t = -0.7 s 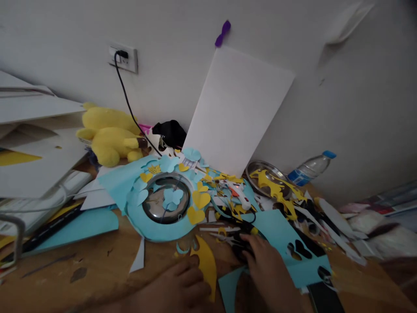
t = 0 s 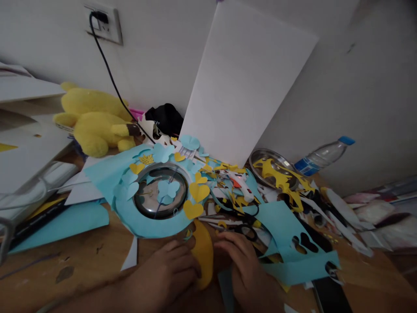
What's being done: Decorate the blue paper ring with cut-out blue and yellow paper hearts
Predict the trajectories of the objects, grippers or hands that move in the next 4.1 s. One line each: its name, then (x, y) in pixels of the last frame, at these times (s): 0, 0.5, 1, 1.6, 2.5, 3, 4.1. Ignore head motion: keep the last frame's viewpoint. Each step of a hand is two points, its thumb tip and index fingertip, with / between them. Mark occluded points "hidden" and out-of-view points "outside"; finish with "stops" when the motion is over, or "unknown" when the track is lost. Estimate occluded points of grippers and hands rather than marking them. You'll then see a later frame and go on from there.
yellow paper sheet with heart-shaped holes: (203, 254) (207, 271) (211, 263) (207, 283) (203, 291) (200, 297) (203, 305)
left hand: (196, 286)/(197, 298) (188, 253)/(190, 264) (188, 257)/(199, 264) (197, 260)/(197, 250) (199, 268)/(205, 263) (206, 272)/(201, 274) (199, 293)/(198, 293)
right hand: (236, 261)/(215, 247) (217, 272)/(221, 270) unknown

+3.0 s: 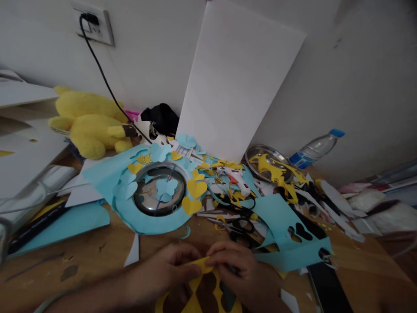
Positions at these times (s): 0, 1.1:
left hand: (205, 264)/(201, 266) (199, 284)/(199, 284)
right hand: (216, 263)/(205, 268) (210, 277)/(208, 281)

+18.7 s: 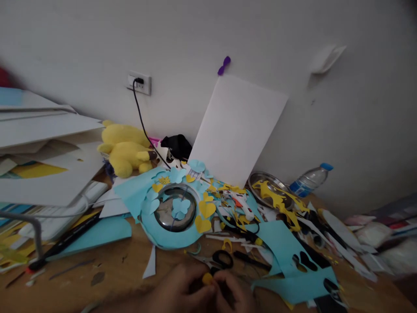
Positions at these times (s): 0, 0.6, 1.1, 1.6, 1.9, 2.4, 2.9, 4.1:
small yellow paper heart: (208, 279) (211, 278) (205, 260) hidden hidden hidden hidden hidden
white hot glue gun: (242, 204) (242, 204) (242, 204) (244, 200) (248, 181) (222, 214) (220, 218) (249, 217)
left hand: (214, 289)/(213, 292) (216, 280)/(210, 289) (206, 263)/(202, 265) outside (209, 308)/(198, 299) outside/(199, 305) outside/(198, 309) (192, 235)/(188, 235)
right hand: (214, 281)/(211, 286) (211, 289)/(210, 291) (238, 214)/(242, 219) (239, 201)/(241, 203) (244, 195)/(246, 191) (231, 228)/(229, 215) (232, 229)/(227, 216) (247, 211)/(250, 210)

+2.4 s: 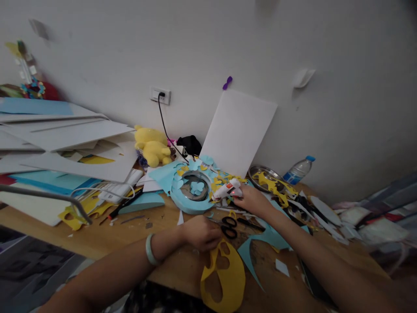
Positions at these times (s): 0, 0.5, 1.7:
white hot glue gun: (228, 189) (227, 192) (248, 196)
left hand: (223, 246)/(215, 241) (224, 246)/(215, 242) (208, 200)/(205, 201)
right hand: (235, 197)/(233, 190) (236, 199)/(232, 191) (247, 191)/(249, 191)

